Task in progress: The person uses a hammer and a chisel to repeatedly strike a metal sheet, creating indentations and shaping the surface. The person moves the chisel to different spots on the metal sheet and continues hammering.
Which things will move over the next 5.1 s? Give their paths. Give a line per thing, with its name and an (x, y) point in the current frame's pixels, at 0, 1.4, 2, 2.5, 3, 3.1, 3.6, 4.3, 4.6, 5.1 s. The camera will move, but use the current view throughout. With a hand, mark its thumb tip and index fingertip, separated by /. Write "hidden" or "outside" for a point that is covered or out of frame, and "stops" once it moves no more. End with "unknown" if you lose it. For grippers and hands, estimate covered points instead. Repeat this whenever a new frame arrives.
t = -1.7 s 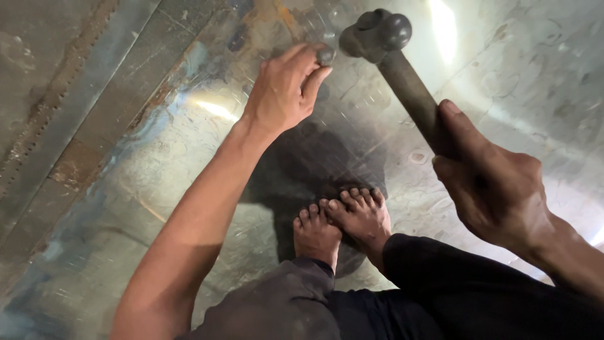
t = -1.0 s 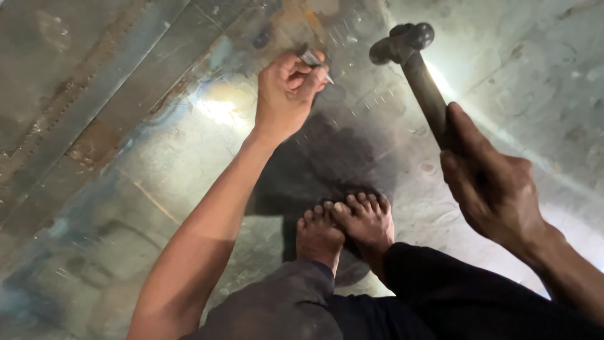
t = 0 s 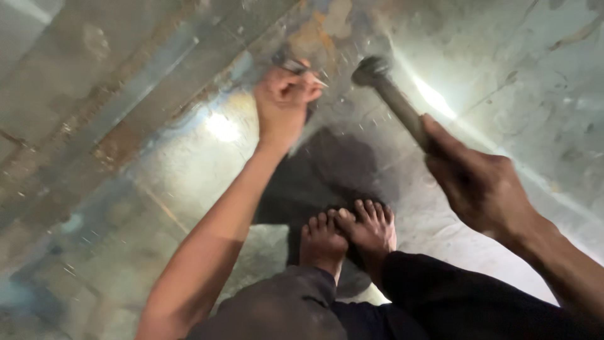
ball-peen hammer: (401, 109) (392, 126) (401, 121) (394, 123) (395, 122) (399, 126) (410, 162) (413, 122) (402, 127) (358, 136)
small steel chisel: (302, 71) (283, 98) (288, 101) (295, 93) (316, 106) (316, 108) (337, 119) (286, 100) (292, 101) (303, 117)
left hand: (319, 79)/(319, 82) (296, 102)/(293, 100) (294, 104)/(294, 97) (300, 97)/(299, 88) (322, 110)/(318, 107) (322, 113)/(320, 102) (333, 125)/(337, 111) (293, 104)/(289, 94) (300, 107)/(297, 96) (309, 113)/(306, 103)
right hand: (432, 166)/(428, 118) (427, 182)/(420, 133) (429, 174)/(428, 130) (420, 169)/(414, 125) (424, 168)/(417, 124) (427, 175)/(420, 129) (427, 185)/(414, 138) (443, 170)/(441, 126) (434, 170)/(429, 130) (403, 167)/(388, 121)

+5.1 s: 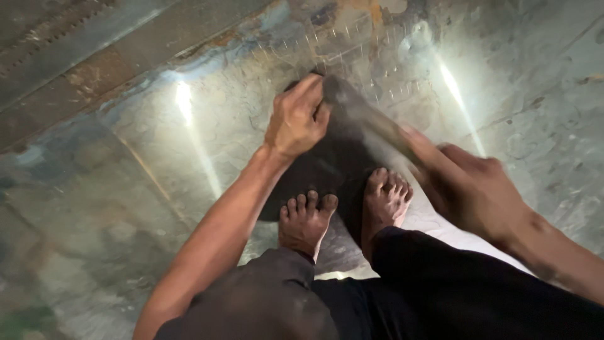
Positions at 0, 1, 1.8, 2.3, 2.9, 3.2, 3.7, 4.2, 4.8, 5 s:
ball-peen hammer: (382, 127) (390, 97) (359, 114) (388, 108) (370, 106) (460, 66) (462, 83) (452, 95) (481, 105) (497, 82)
small steel chisel: (327, 93) (291, 70) (308, 85) (289, 85) (271, 75) (330, 31) (326, 37) (332, 39) (271, 29) (253, 43)
left hand: (335, 90)/(335, 78) (304, 73)/(299, 65) (309, 90)/(309, 73) (297, 91)/(293, 79) (286, 75)/(287, 74) (334, 36)/(334, 29) (334, 42)/(332, 30) (340, 46)/(339, 33) (282, 31)/(278, 21) (256, 42)/(252, 34)
right hand: (420, 170)/(421, 120) (419, 161)/(419, 105) (405, 176)/(397, 124) (421, 168)/(421, 117) (403, 162)/(399, 108) (471, 137)/(487, 84) (476, 146)/(491, 100) (466, 156)/(485, 106) (484, 162)/(510, 113) (496, 148)/(522, 95)

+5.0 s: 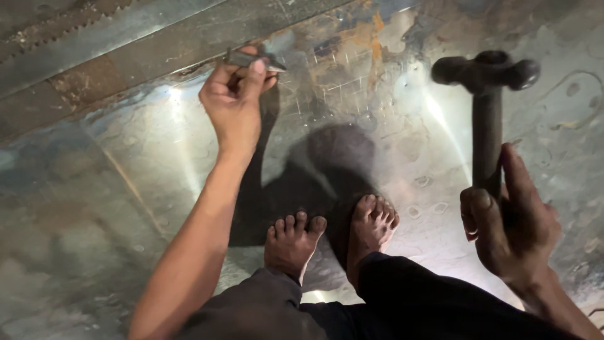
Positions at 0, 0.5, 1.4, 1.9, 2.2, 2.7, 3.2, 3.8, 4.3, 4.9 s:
ball-peen hammer: (487, 127) (517, 110) (477, 132) (453, 137) (495, 167) (463, 95) (418, 121) (387, 99) (341, 92) (586, 28)
small steel chisel: (255, 62) (268, 52) (335, 63) (333, 63) (352, 72) (214, 56) (178, 58) (220, 39) (232, 47) (115, 119)
left hand: (258, 63)/(255, 54) (275, 52)/(272, 42) (339, 72)/(340, 59) (339, 72)/(338, 60) (349, 86)/(355, 71) (218, 57)/(214, 42) (185, 62)/(178, 49) (229, 43)/(225, 30) (236, 56)/(229, 37) (105, 119)/(104, 111)
right hand: (483, 188)/(510, 143) (497, 184)/(531, 132) (473, 192)/(506, 150) (460, 194)/(483, 151) (449, 185)/(465, 135) (466, 155)/(485, 107) (423, 159)/(434, 120) (402, 157)/(409, 102) (362, 156)/(359, 91) (519, 58)/(503, 35)

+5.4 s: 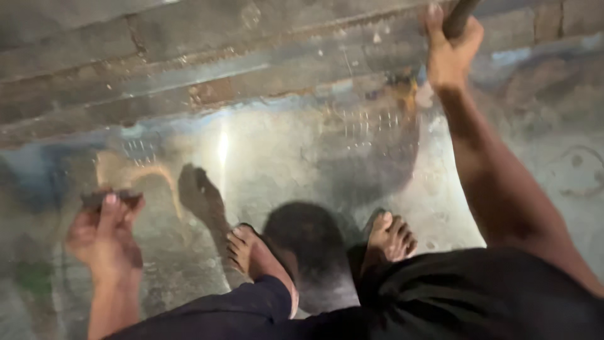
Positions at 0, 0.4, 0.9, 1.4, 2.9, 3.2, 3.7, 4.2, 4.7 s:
ball-peen hammer: (461, 13) (419, 79) (275, 124) (228, 118) (227, 134) (238, 151) (276, 172) (186, 170) (239, 244)
small steel chisel: (109, 198) (156, 157) (184, 107) (181, 111) (154, 170) (140, 197) (152, 161) (156, 148) (192, 105)
left hand: (113, 197)/(109, 189) (153, 159)/(153, 150) (192, 110)/(190, 103) (188, 116)/(187, 108) (152, 169)/(157, 163) (139, 195)/(143, 187) (153, 169)/(152, 169) (159, 148)/(156, 157) (199, 114)/(199, 113)
right hand: (437, 6)/(444, 11) (401, 118)/(403, 129) (284, 185)/(292, 164) (249, 170)/(249, 139) (247, 169)/(243, 134) (256, 182)/(250, 149) (274, 195)/(283, 181) (174, 214)/(190, 210) (199, 266)/(214, 255)

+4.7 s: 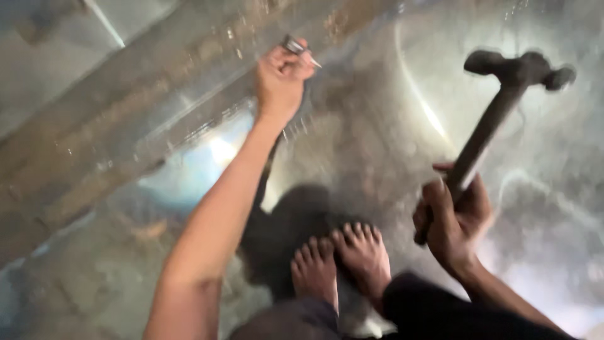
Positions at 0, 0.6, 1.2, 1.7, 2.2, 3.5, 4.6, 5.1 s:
ball-peen hammer: (486, 127) (425, 68) (421, 60) (368, 70) (378, 125) (377, 160) (370, 170) (357, 137)
small steel chisel: (300, 51) (329, 49) (306, 43) (329, 48) (307, 123) (299, 130) (286, 138) (270, 143)
left hand: (311, 58)/(309, 58) (328, 58)/(323, 47) (316, 45)/(313, 36) (328, 53)/(321, 48) (312, 131)/(311, 121) (306, 137)/(303, 129) (294, 147)/(291, 137) (272, 145)/(272, 143)
right hand: (436, 181)/(438, 167) (419, 125)/(431, 81) (428, 119)/(445, 69) (396, 111)/(397, 65) (401, 172)/(399, 133) (408, 213)/(407, 177) (395, 213)/(392, 173) (393, 182)/(383, 143)

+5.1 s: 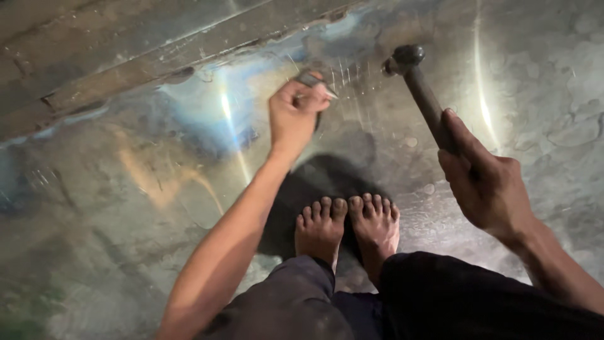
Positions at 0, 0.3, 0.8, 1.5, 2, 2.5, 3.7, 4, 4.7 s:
ball-peen hammer: (425, 99) (418, 108) (410, 112) (396, 104) (361, 115) (350, 108) (362, 110) (345, 115) (326, 112)
small steel chisel: (316, 84) (324, 87) (334, 129) (268, 85) (269, 86) (272, 103) (238, 110) (240, 113) (226, 128)
left hand: (318, 87)/(319, 85) (331, 95)/(328, 83) (344, 132)/(343, 122) (276, 90)/(273, 81) (279, 91)/(275, 82) (283, 103)/(278, 92) (246, 113)/(242, 103) (250, 117)/(247, 108) (232, 130)/(229, 120)
right hand: (448, 161)/(454, 113) (444, 172)/(451, 126) (436, 169)/(437, 125) (422, 160)/(422, 117) (403, 176)/(398, 131) (387, 158)/(377, 116) (395, 162)/(387, 118) (384, 163)/(376, 118) (368, 161)/(353, 118)

